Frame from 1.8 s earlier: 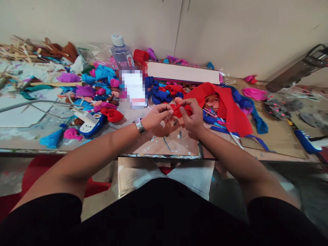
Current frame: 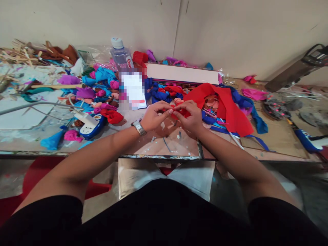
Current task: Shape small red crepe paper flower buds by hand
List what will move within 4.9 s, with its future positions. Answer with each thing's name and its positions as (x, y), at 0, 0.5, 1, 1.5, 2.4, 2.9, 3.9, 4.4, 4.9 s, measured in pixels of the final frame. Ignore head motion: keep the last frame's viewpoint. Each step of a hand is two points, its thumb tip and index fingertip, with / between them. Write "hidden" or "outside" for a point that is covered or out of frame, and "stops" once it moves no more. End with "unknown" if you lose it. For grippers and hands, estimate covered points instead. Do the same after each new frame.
right hand: (172, 113)/(174, 111) (174, 112)/(171, 108) (178, 108)/(177, 107) (174, 111)/(173, 110) (172, 117)/(177, 114) (173, 114)/(176, 111) stops

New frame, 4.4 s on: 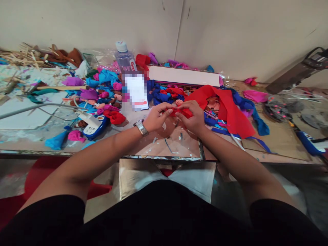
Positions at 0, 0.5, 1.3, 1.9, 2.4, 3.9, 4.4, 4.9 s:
right hand: (175, 114)/(177, 110) (174, 114)/(174, 109) (182, 109)/(183, 107) (180, 110)/(181, 109) (174, 114)/(174, 112) (175, 115)/(177, 115) (175, 115)/(172, 111) (175, 113)/(174, 108)

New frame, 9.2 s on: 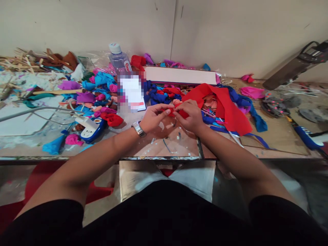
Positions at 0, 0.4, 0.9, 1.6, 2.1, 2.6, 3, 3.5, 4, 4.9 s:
right hand: (173, 113)/(174, 113) (172, 113)/(173, 109) (177, 110)/(174, 107) (178, 108)/(177, 106) (174, 111)/(173, 108) (171, 115)/(172, 108) (171, 113)/(174, 112) (172, 113)/(174, 112) (172, 113)/(174, 113) (176, 110)/(175, 106)

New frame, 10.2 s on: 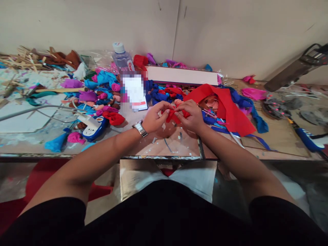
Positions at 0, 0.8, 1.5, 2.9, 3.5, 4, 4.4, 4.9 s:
left hand: (170, 110)/(173, 109) (173, 113)/(175, 107) (175, 116)/(178, 105) (175, 115)/(174, 106) (171, 111)/(172, 106) (174, 112)/(174, 106) stops

